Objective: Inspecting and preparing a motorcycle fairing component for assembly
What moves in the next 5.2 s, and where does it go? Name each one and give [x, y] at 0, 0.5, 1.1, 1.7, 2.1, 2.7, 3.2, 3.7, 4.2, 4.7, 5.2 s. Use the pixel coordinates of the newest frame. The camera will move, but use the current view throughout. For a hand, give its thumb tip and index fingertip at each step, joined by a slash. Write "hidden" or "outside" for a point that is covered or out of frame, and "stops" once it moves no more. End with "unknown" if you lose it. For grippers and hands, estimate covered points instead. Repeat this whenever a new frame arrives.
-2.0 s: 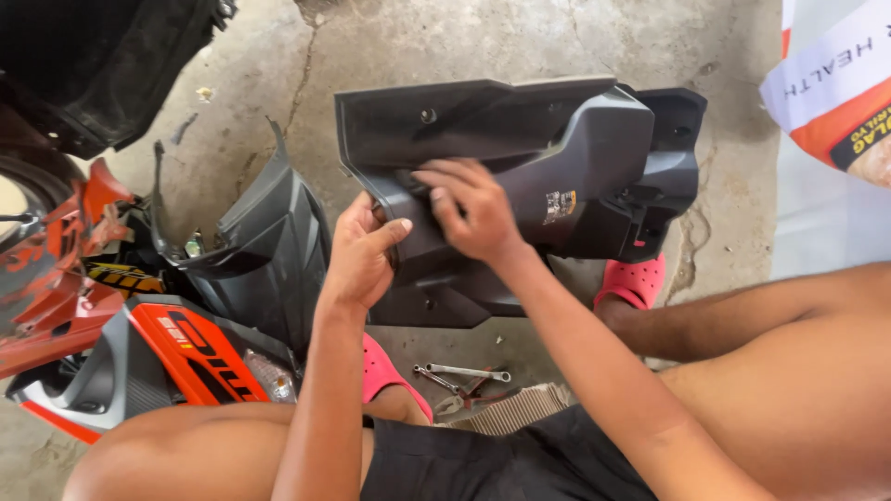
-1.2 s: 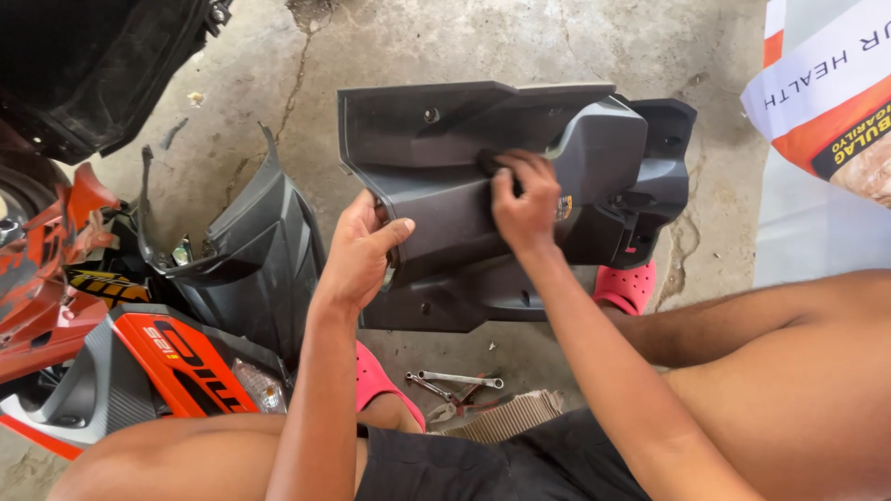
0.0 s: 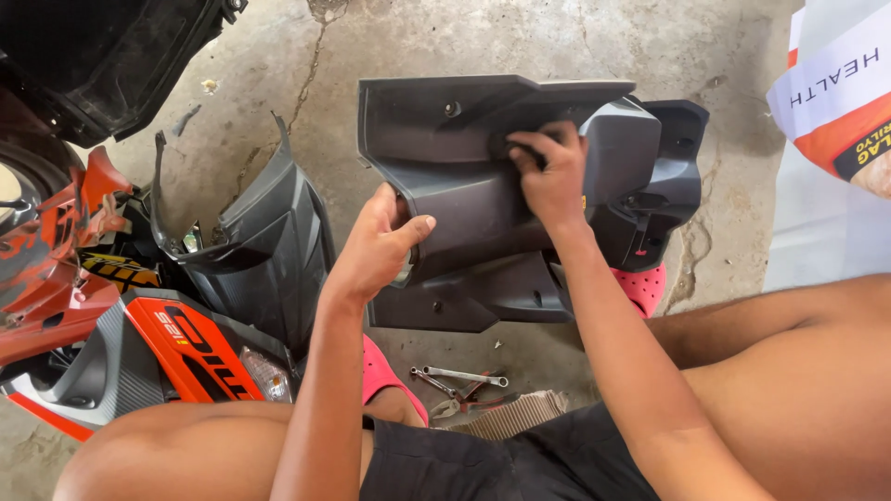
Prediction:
dark gray inner fairing panel with warning sticker: [518, 206] [546, 198] [538, 201] [516, 223] [516, 214] [528, 210] [526, 212] [481, 202] [507, 98] [545, 68] [545, 119]
small black wiping cloth: [507, 147] [423, 134] [389, 90] [445, 94] [465, 136] [521, 84] [683, 123] [675, 168] [646, 143] [599, 101] [508, 22]
left hand: [433, 220]/[433, 181] [437, 228]/[435, 191] [443, 229]/[444, 188] [444, 220]/[445, 166] [431, 224]/[432, 192] [427, 233]/[430, 198] [401, 234]/[399, 224] [362, 235]/[360, 212] [428, 255]/[418, 254] [501, 121]/[506, 11] [478, 61]/outside
right hand: [512, 152]/[511, 140] [431, 134]/[431, 131] [393, 110]/[394, 98] [451, 114]/[456, 96] [482, 150]/[480, 134] [539, 92]/[532, 60] [709, 108]/[702, 120] [644, 147]/[675, 149] outside outside [526, 59]/[494, 14]

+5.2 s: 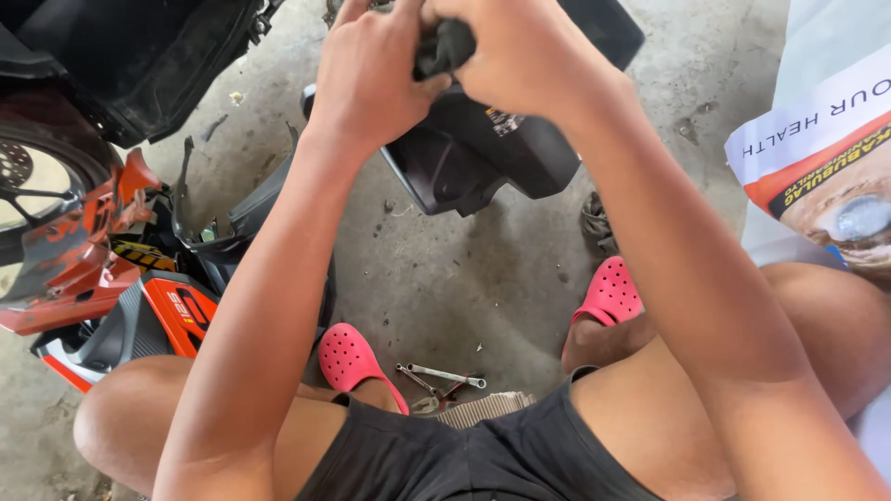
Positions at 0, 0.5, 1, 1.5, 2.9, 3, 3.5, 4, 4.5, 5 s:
dark gray inner fairing panel with warning sticker: [487, 132] [437, 143] [487, 196] [493, 205] [488, 202] [486, 202] [490, 204] [491, 210] stops
small black wiping cloth: [448, 46] [538, 29] [491, 92] [421, 214] [384, 191] [374, 207] [393, 219] [400, 224] [348, 258] [374, 275]
left hand: [430, 78]/[421, 11] [333, 114]/[301, 157] [361, 235]/[370, 263] [374, 249]/[377, 276] [396, 250]/[392, 270] [397, 251]/[391, 269] [406, 249]/[399, 267] [383, 239]/[381, 238] [335, 253]/[335, 252] [377, 245]/[364, 267]
right hand: [467, 79]/[435, 39] [509, 23]/outside [467, 102]/[463, 83] [412, 221]/[421, 202] [382, 206]/[375, 198] [370, 214]/[362, 203] [392, 230]/[382, 225] [414, 223]/[406, 212] [409, 228]/[410, 219] [433, 254]/[433, 226]

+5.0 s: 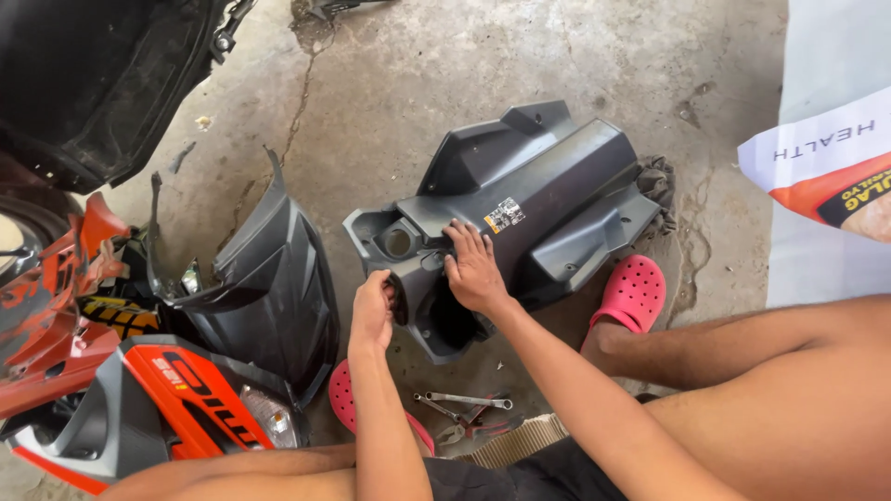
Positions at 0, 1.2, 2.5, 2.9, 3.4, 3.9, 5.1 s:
small black wiping cloth: [394, 295] [376, 267] [382, 251] [367, 233] [377, 245] [381, 242] [361, 262]
left hand: [393, 262]/[383, 288] [407, 269]/[414, 277] [421, 273]/[382, 247] [420, 281]/[389, 255] [424, 263]/[380, 251] [423, 265]/[381, 256] [419, 270]/[382, 267]
right hand: [449, 259]/[445, 229] [381, 263]/[380, 266] [381, 242]/[387, 248] [359, 241]/[353, 245] [380, 227]/[382, 233] [381, 235]/[383, 212] [381, 228]/[355, 238]

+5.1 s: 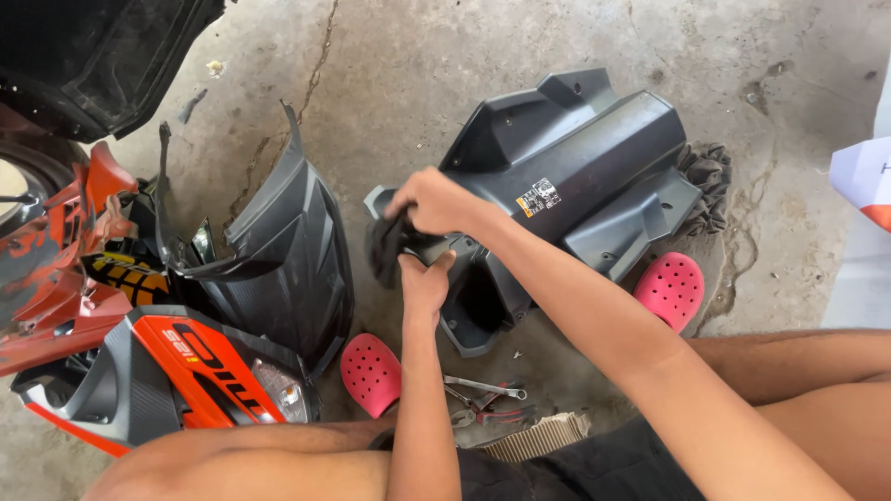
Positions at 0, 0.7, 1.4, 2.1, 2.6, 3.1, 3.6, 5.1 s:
dark gray inner fairing panel with warning sticker: [543, 198] [547, 203] [551, 208] [553, 192] [559, 175] [553, 174] [560, 170] [566, 178]
small black wiping cloth: [387, 244] [406, 206] [405, 243] [476, 239] [467, 231] [453, 282] [459, 277] [464, 280]
left hand: [448, 256]/[407, 248] [455, 258]/[407, 236] [464, 256]/[420, 235] [478, 228]/[427, 211] [444, 236]/[435, 222] [426, 237]/[433, 226] stops
right hand: [410, 208]/[382, 217] [384, 213]/[412, 224] [418, 256]/[408, 237] [468, 245]/[462, 225] [460, 253]/[461, 226] [457, 294]/[456, 270] [457, 268]/[462, 276] [457, 299]/[453, 278]

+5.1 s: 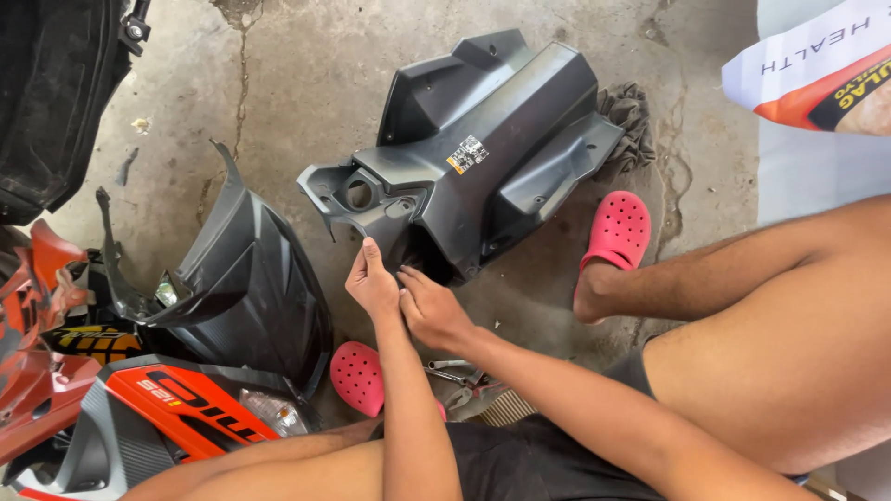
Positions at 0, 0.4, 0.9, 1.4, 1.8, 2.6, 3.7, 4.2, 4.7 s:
small black wiping cloth: [406, 273] [404, 267] [407, 206] [406, 204] [402, 207] [453, 224] [471, 204] [477, 234] [472, 260]
left hand: [368, 243]/[369, 238] [366, 243]/[367, 238] [366, 243]/[366, 237] [365, 242]/[366, 236] [368, 242]/[371, 237] [371, 232]/[380, 256] stops
right hand: [403, 291]/[398, 275] [403, 290]/[394, 271] [413, 221]/[404, 195] [406, 209]/[405, 195] [400, 216]/[400, 204] [445, 237]/[448, 216] [458, 223]/[477, 200] [472, 255]/[480, 231] [460, 288]/[465, 273]

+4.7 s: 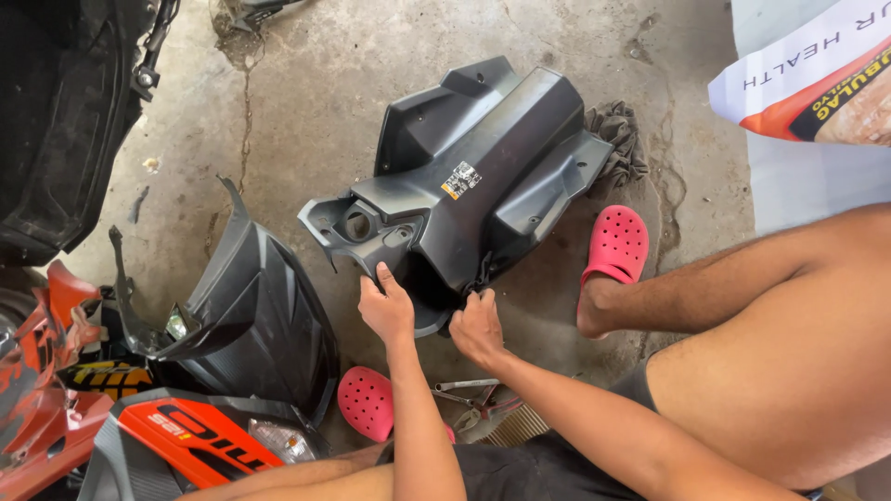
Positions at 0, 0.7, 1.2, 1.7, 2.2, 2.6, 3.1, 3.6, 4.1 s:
small black wiping cloth: [476, 285] [440, 237] [431, 226] [458, 218] [459, 218] [443, 220] [422, 224] [438, 235] [469, 230]
left hand: [380, 266]/[385, 288] [377, 264]/[384, 287] [392, 264]/[387, 282] [394, 269]/[384, 282] stops
right hand: [465, 314]/[470, 298] [438, 253]/[439, 234] [430, 264]/[424, 230] [451, 257]/[449, 225] [451, 257]/[449, 227] unknown

